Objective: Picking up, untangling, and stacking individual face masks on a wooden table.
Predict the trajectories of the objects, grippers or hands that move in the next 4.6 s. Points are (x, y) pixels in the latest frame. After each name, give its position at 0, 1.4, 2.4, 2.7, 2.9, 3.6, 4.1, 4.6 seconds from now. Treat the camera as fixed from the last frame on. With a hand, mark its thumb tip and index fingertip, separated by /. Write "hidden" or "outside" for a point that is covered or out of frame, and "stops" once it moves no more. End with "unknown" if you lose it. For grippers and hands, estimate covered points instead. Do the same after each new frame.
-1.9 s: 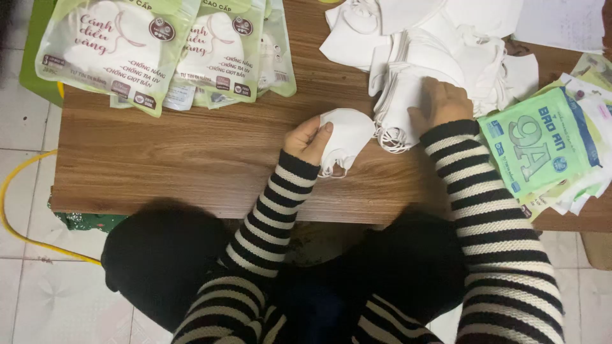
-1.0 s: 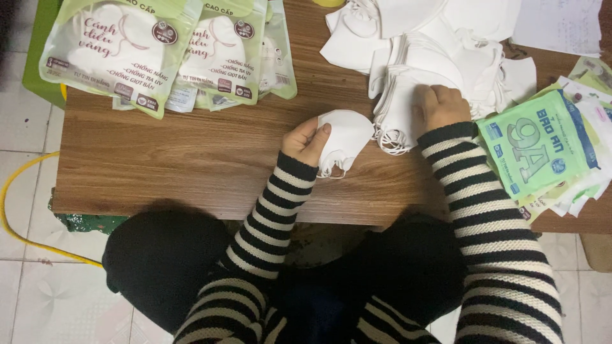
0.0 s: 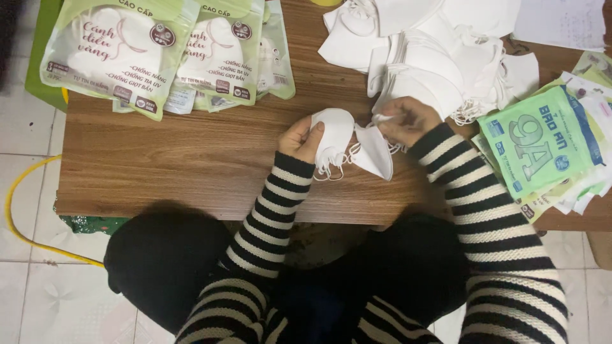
stack of white face masks: (333, 137) (347, 160) (350, 164) (350, 151) (351, 150) (348, 150) (346, 149) (338, 147)
white face mask: (373, 151) (366, 161) (362, 166) (353, 149) (353, 148) (351, 148) (348, 147) hidden
white face mask: hidden hidden hidden hidden (404, 103) (404, 103) (404, 115) (375, 150)
left hand: (318, 123)/(322, 114) (343, 141)/(352, 133) (350, 145)/(355, 137) (337, 133)/(344, 126) (335, 132)/(342, 124) (334, 131)/(340, 123) stops
right hand: (378, 126)/(384, 107) (364, 142)/(368, 136) (353, 151)/(363, 132) (394, 102)/(404, 95) (413, 111)/(426, 87) (414, 108)/(429, 89) (411, 106)/(419, 97) (378, 127)/(383, 120)

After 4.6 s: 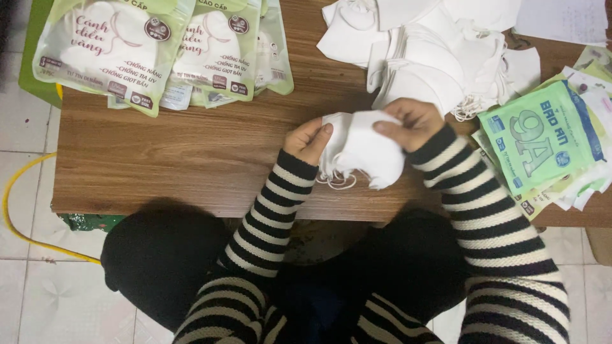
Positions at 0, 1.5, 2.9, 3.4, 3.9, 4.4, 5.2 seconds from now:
stack of white face masks: (336, 145) (347, 148) (338, 137) (342, 148) (346, 150) stops
white face mask: (373, 148) (354, 146) (341, 134) hidden hidden hidden hidden
white face mask: hidden (401, 103) (397, 105) (358, 149) (355, 150) (353, 146) (352, 144)
right hand: (376, 124)/(382, 118) (417, 101)/(425, 84) (430, 76)/(431, 76) (358, 123)/(362, 119) (364, 114)/(368, 112) (414, 103)/(432, 82) (424, 99)/(428, 88)

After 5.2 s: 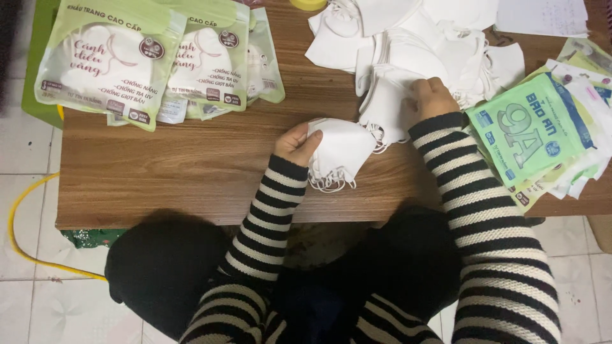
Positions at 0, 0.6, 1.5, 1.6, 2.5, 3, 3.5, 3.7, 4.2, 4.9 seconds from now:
white face mask: (390, 103) (390, 105) (389, 106) (392, 102) (347, 156) (344, 148) (341, 147) (338, 142) hidden hidden
white face mask: hidden hidden hidden hidden hidden (388, 101) (388, 107) (383, 111) (344, 156) (341, 150)
right hand: (413, 100)/(415, 89) (417, 99)/(419, 89) (409, 86)/(410, 79) (415, 82)/(414, 77) (346, 135)/(350, 132) (395, 104)/(407, 79) (401, 92)/(404, 86) (395, 92)/(395, 86) (346, 133)/(347, 129) (399, 108)/(418, 68)

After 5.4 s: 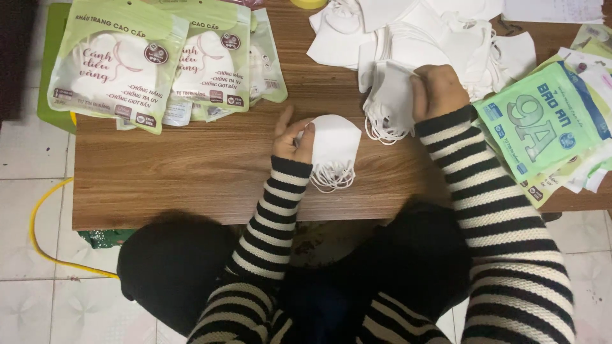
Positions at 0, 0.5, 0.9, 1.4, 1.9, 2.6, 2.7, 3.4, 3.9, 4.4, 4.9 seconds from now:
stack of white face masks: (334, 147) (334, 150) (341, 152) (343, 148) (342, 149) (340, 148) (340, 148) (338, 149) (344, 150) (347, 149) (342, 148)
white face mask: (395, 97) (358, 147) (352, 152) (348, 145) (345, 146) (343, 145) (342, 145) hidden hidden hidden hidden
white face mask: hidden hidden hidden hidden (395, 93) (395, 93) (395, 93) (361, 143) (351, 150) (351, 146) (344, 146)
left hand: (313, 129)/(315, 124) (316, 126)/(324, 119) (319, 128)/(326, 118) (318, 126)/(324, 117) (317, 130)/(324, 124) (316, 126)/(320, 123) (314, 125)/(321, 122) (315, 126)/(322, 121) (323, 129)/(327, 119) (317, 131)/(323, 124) (316, 128)/(320, 121)
right hand: (419, 79)/(420, 75) (357, 116)/(358, 113) (351, 124)/(352, 119) (385, 89)/(387, 81) (403, 101)/(418, 63) (411, 91)/(414, 79) (413, 87)/(413, 77) (361, 115)/(363, 111) (349, 125)/(353, 121) (395, 103)/(407, 64) (414, 96)/(410, 73)

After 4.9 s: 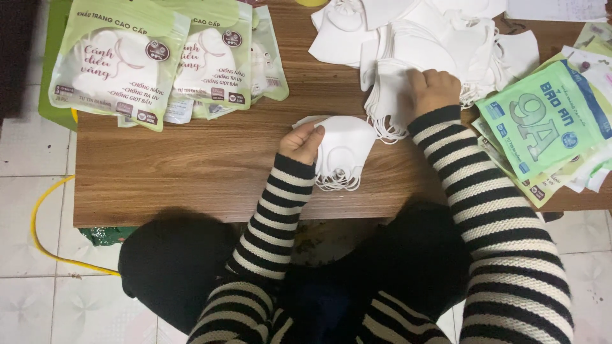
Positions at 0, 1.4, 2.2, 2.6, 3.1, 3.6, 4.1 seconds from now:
white face mask: (394, 96) (351, 148) (351, 148) (350, 148) (344, 146) hidden hidden
white face mask: hidden (399, 88) (399, 88) (394, 100) (410, 112) (359, 150) (356, 152)
right hand: (416, 97)/(412, 73) (365, 105)/(366, 103) (410, 90)/(412, 79) (419, 79)/(421, 71) (425, 80)/(427, 68) (363, 123)/(364, 110) (357, 126)/(358, 113)

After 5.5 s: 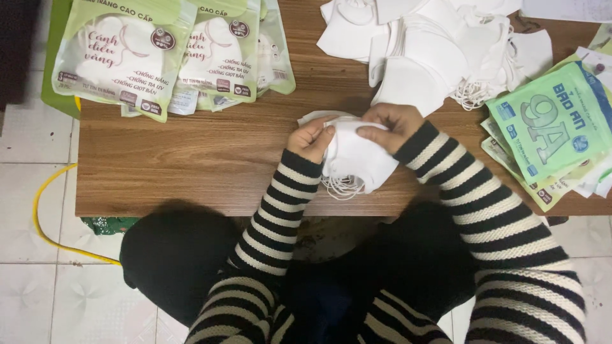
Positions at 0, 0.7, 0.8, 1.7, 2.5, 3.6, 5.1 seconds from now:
stack of white face masks: (346, 153) (350, 153) (350, 151) (350, 151) (359, 169) (335, 153) (333, 156)
white face mask: (409, 84) (409, 84) (409, 84) (405, 90) (377, 165) (337, 163) hidden
white face mask: hidden hidden hidden hidden (412, 77) (412, 77) (358, 124)
left hand: (331, 128)/(334, 117) (337, 132)/(336, 114) (333, 129)/(327, 104) (330, 133)/(340, 129) (331, 141)/(335, 138) (320, 136)/(320, 136) (318, 139)/(318, 140)
right hand: (361, 135)/(366, 126) (362, 118)/(367, 116) (377, 102)/(388, 91) (424, 88)/(431, 82) (382, 134)/(386, 114) (358, 152)/(360, 135) (385, 131)/(386, 128)

